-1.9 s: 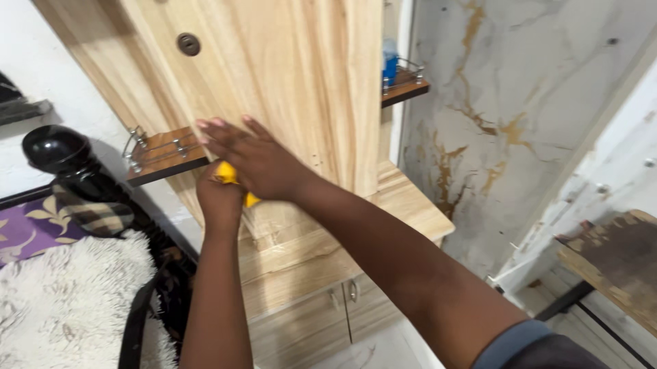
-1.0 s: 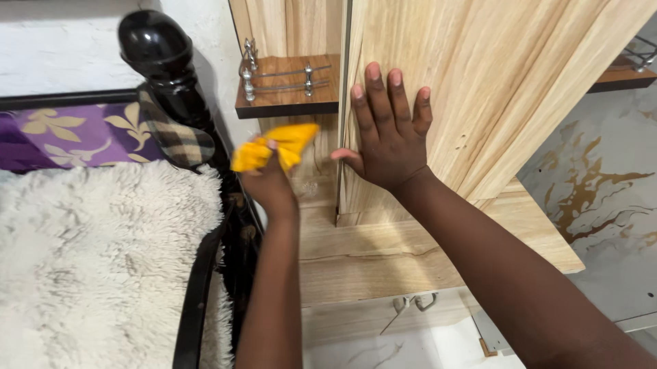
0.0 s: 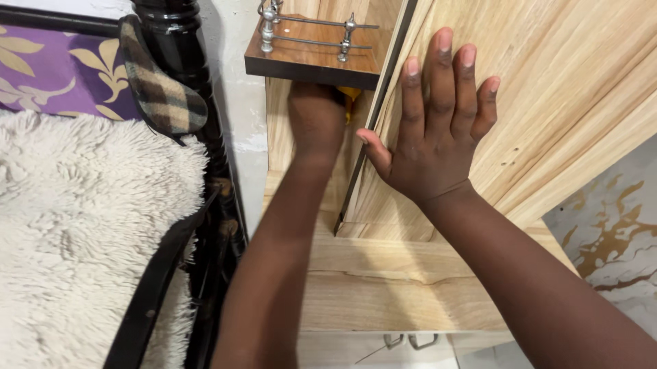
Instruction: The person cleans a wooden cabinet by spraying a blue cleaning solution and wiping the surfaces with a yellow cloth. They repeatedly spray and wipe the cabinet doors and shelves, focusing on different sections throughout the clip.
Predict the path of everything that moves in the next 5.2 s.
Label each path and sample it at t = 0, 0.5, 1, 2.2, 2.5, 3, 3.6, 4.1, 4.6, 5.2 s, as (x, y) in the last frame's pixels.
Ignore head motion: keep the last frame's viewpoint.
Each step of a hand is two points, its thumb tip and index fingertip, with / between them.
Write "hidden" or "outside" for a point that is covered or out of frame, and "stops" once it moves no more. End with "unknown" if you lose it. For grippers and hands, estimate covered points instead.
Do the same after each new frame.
yellow cloth: (348, 97) (332, 98) (317, 112) (338, 119) (296, 123) (262, 121) (329, 130) (295, 155) (274, 158) (332, 165)
left hand: (336, 88)/(329, 73) (323, 77)/(311, 63) (301, 112)/(304, 99) (334, 120)/(334, 108) (287, 118)/(291, 109) (266, 120)/(261, 110) (330, 135)/(328, 122) (288, 155)/(290, 147) (269, 161)/(264, 159) (332, 175)/(330, 170)
right hand: (365, 131)/(418, 63) (366, 134)/(410, 64) (354, 149)/(396, 81) (362, 147)/(379, 89) (357, 146)/(376, 91) (360, 147)/(373, 92) (352, 149)/(367, 90) (354, 150)/(366, 89) (355, 153)/(366, 93) (355, 152)/(367, 99)

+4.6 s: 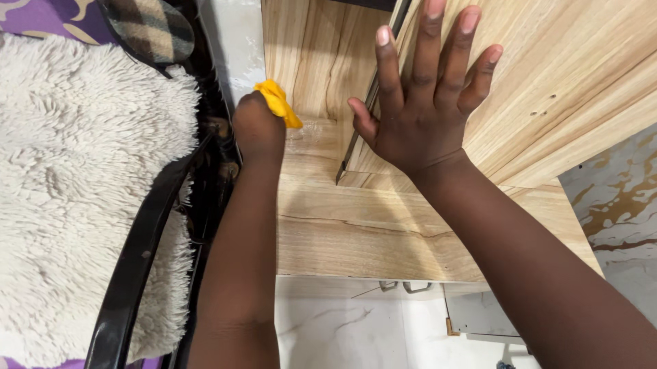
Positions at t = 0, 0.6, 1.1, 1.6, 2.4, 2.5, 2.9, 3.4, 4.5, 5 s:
yellow cloth: (277, 104) (339, 115) (324, 133) (325, 177) (307, 175) (314, 170) (288, 192) (312, 198) (313, 191) (324, 171)
left hand: (271, 106)/(266, 104) (338, 126)/(336, 121) (314, 138)/(311, 132) (312, 179)/(314, 172) (291, 166)/(299, 145) (295, 173)/(312, 149) (285, 164)/(312, 148) (275, 167)/(281, 148) (252, 162)/(240, 147) (273, 166)/(284, 150)
right hand: (368, 104)/(388, 31) (368, 102)/(389, 39) (371, 102)/(388, 47) (379, 101)/(392, 48) (379, 107)/(394, 68) (376, 121)/(386, 90) (308, 202)/(314, 176) (374, 218)/(372, 219) (285, 199)/(293, 166) (285, 188)/(292, 155)

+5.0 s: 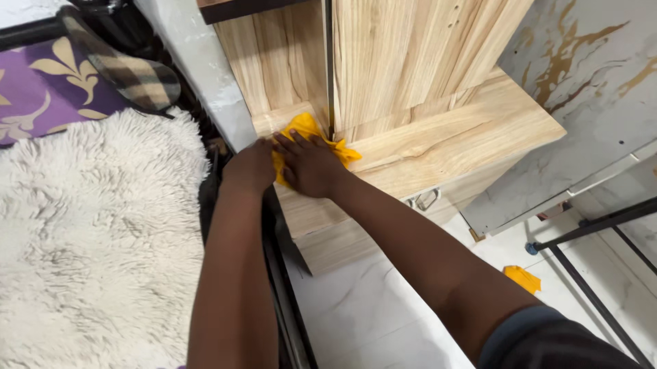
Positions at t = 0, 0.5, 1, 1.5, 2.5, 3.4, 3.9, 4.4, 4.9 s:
yellow cloth: (308, 146) (284, 139) (286, 134) (293, 134) (284, 138) (271, 150) (289, 150) (272, 149) (266, 160)
left hand: (266, 162)/(269, 147) (267, 172)/(249, 142) (268, 163)/(258, 164) (278, 174)/(264, 144) (260, 173)/(256, 174) (266, 184)/(263, 183) (265, 183)/(264, 182) (263, 181)/(261, 177) (265, 179)/(259, 176)
right hand: (284, 173)/(277, 145) (267, 161)/(260, 137) (264, 163)/(252, 144) (270, 149)/(269, 131) (273, 162)/(256, 153) (288, 154)/(286, 152) (311, 158)/(307, 157) (289, 162)/(287, 157) (284, 175)/(278, 171)

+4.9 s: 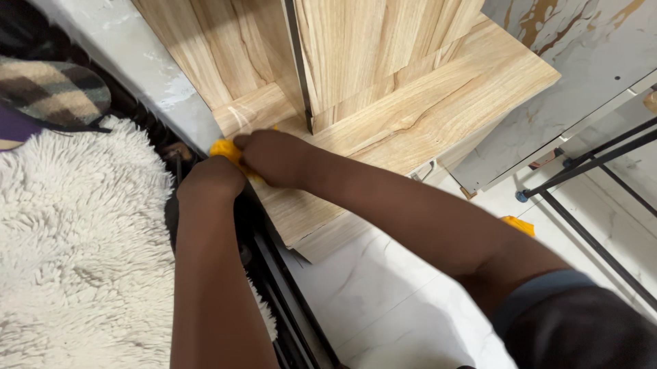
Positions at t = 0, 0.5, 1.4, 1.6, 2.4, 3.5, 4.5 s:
yellow cloth: (232, 154) (253, 183) (265, 175) (260, 199) (298, 173) (328, 147) (368, 128)
left hand: (234, 175)/(226, 172) (229, 154)/(227, 142) (233, 178)/(246, 154) (239, 151)/(238, 140) (259, 158)/(241, 134) (341, 199)/(300, 169) (336, 193)/(301, 161)
right hand: (256, 169)/(248, 164) (260, 180)/(249, 177) (284, 191)/(280, 183) (272, 215)/(269, 214) (324, 192)/(303, 172) (343, 160)/(326, 149) (390, 138)/(371, 126)

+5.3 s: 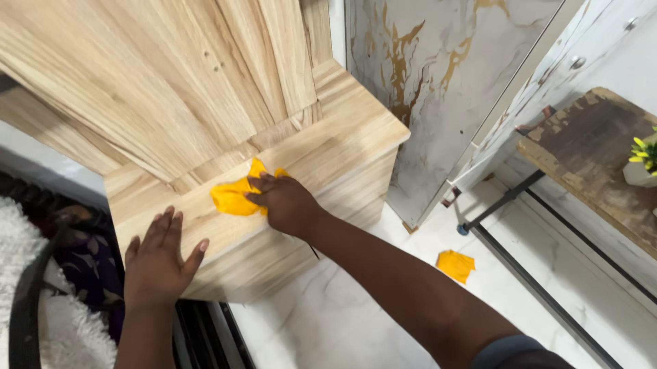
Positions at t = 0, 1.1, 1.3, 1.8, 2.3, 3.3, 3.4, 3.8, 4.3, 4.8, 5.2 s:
yellow cloth: (242, 193) (320, 138) (317, 138) (317, 136) (310, 162) (354, 142) (362, 135) (352, 119) (338, 106) (348, 110) (327, 91)
left hand: (206, 246)/(178, 215) (201, 241)/(182, 215) (195, 244)/(181, 214) (304, 190)/(264, 171) (304, 189)/(270, 168) stops
right hand: (274, 207)/(252, 198) (345, 146)/(324, 136) (342, 143)/(322, 134) (342, 145)/(324, 135) (337, 170)/(317, 158) (386, 161)/(363, 141) (392, 154)/(371, 134) (367, 135)/(353, 117) (338, 123)/(328, 109) (366, 127)/(348, 112) (339, 110)/(321, 95)

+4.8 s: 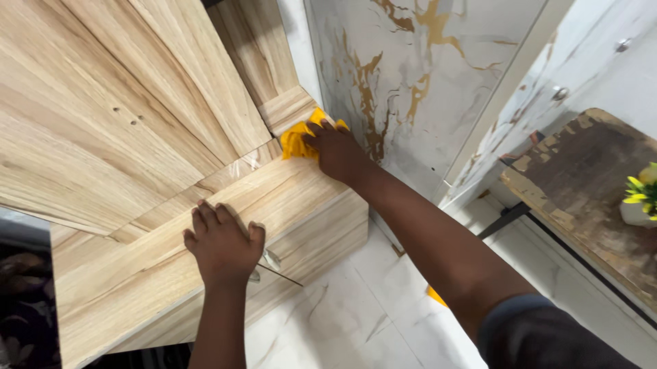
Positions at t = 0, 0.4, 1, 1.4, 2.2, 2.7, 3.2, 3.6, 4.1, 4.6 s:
yellow cloth: (306, 136) (288, 114) (280, 106) (298, 109) (322, 154) (309, 144) (278, 192) (323, 169) (249, 198) (331, 143)
right hand: (327, 154)/(307, 138) (302, 133)/(282, 119) (295, 121)/(276, 108) (318, 123)/(305, 109) (349, 164)/(321, 152) (339, 156)/(310, 143) (296, 220)/(277, 198) (352, 190)/(328, 169) (258, 215)/(246, 203) (338, 155)/(337, 149)

